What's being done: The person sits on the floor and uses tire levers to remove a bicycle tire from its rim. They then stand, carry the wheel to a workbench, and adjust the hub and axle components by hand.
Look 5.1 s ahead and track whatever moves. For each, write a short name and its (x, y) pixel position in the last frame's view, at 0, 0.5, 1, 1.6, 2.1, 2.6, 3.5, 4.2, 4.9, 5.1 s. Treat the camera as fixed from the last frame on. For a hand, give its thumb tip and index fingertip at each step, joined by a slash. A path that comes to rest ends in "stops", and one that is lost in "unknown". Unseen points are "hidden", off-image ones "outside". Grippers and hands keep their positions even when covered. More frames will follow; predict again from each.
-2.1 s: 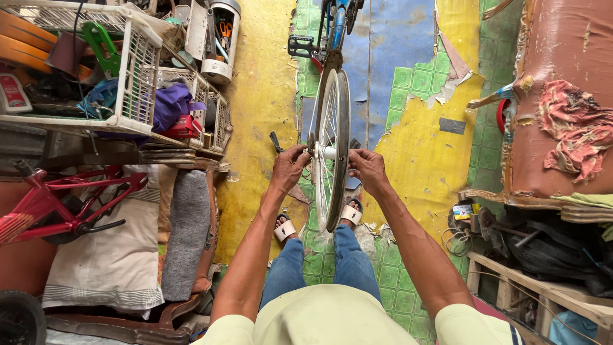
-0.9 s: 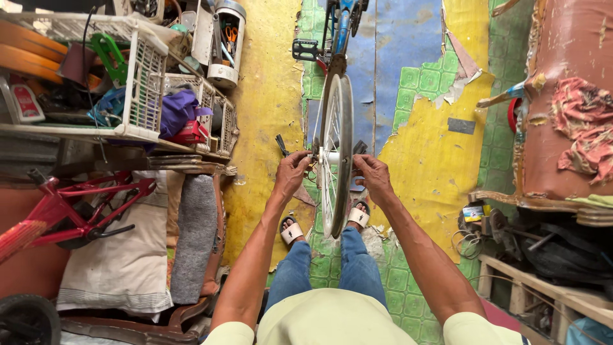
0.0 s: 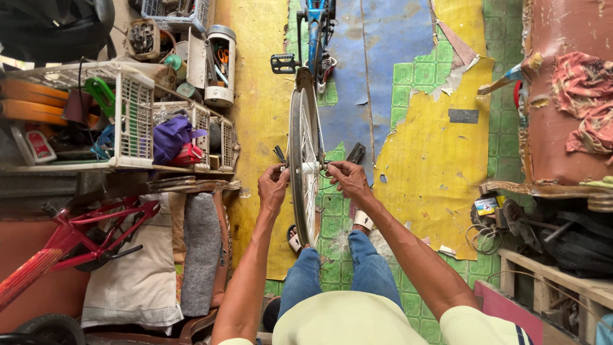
white spoked bicycle wheel without tire: (306, 168) (311, 168) (315, 171) (315, 175) (315, 175) (313, 175) (309, 169) stops

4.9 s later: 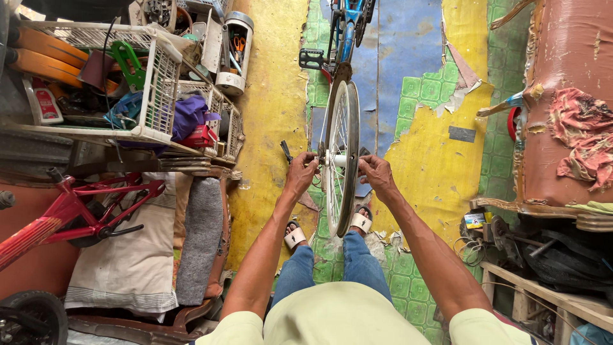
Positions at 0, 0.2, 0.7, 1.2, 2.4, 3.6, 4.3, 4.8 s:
left hand: (317, 160)/(318, 156) (316, 160)/(316, 156) (317, 160)/(320, 157) (317, 160)/(319, 158) (317, 157)/(319, 159) (316, 158)/(317, 161) (315, 152)/(305, 151) (323, 141)/(327, 149)

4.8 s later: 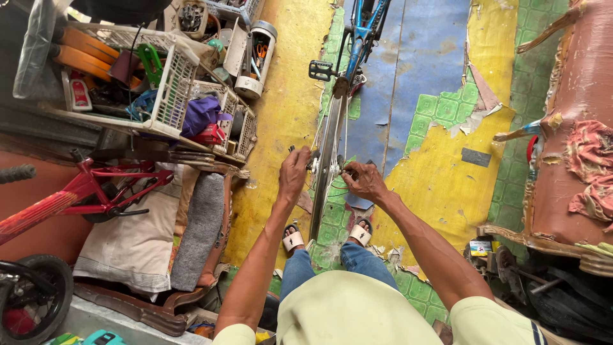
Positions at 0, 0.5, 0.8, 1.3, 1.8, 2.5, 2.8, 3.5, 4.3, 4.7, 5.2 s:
left hand: (305, 147)/(312, 155) (330, 149)/(322, 135) (337, 156)/(324, 139) (336, 154)/(326, 142) (308, 150)/(310, 151) (307, 167)/(308, 167) (309, 166)/(311, 167) (313, 170)/(312, 166) (312, 172)/(315, 167) (311, 176)/(311, 164) (301, 193)/(297, 182)
right hand: (342, 174)/(344, 170) (343, 185)/(354, 183) (351, 184)/(350, 166) (345, 185)/(341, 169) (343, 175)/(342, 172) (347, 172)/(346, 172) (347, 173)/(347, 173) (350, 176)/(349, 176) (349, 177)/(348, 175) (351, 177)/(349, 175) (357, 191)/(360, 187)

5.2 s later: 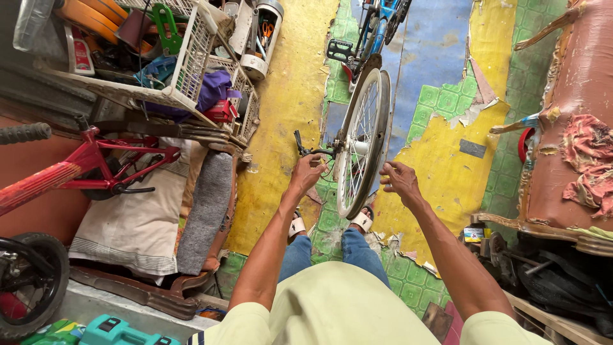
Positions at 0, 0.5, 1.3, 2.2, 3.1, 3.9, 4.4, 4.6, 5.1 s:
white spoked bicycle wheel without tire: (363, 146) (359, 147) (364, 148) (374, 155) (382, 158) (382, 158) (382, 158) hidden hidden
small metal axle nut: hidden hidden (399, 193) hidden hidden hidden hidden hidden outside
left hand: (327, 164)/(320, 154) (326, 167)/(322, 156) (338, 183)/(333, 174) (364, 217)/(357, 218) (391, 221)/(385, 214) (436, 238)/(426, 227) (489, 293)/(483, 272) outside/(523, 335) outside
right hand: (384, 163)/(384, 161) (378, 168)/(378, 166) (400, 193)/(394, 194) (443, 209)/(435, 207) (443, 212)/(434, 210) (473, 255)/(464, 251) (496, 324)/(488, 318) outside outside

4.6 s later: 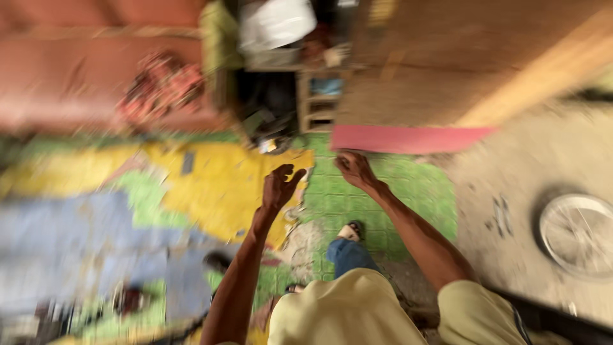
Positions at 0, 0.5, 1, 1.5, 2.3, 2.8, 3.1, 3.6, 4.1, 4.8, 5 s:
small metal axle nut: hidden (462, 151) (550, 200) (603, 196) hidden hidden hidden hidden hidden hidden outside
left hand: (303, 172)/(292, 168) (435, 146)/(430, 143) (546, 165)/(527, 167) outside/(590, 168) outside outside (596, 167)/(586, 167) (586, 148)/(576, 156) (595, 147)/(585, 149) outside outside
right hand: (333, 160)/(335, 159) (456, 144)/(458, 143) (548, 189)/(546, 193) (605, 190)/(600, 195) outside outside (603, 216)/(588, 210) (584, 204)/(574, 202) (601, 203)/(592, 203) outside outside

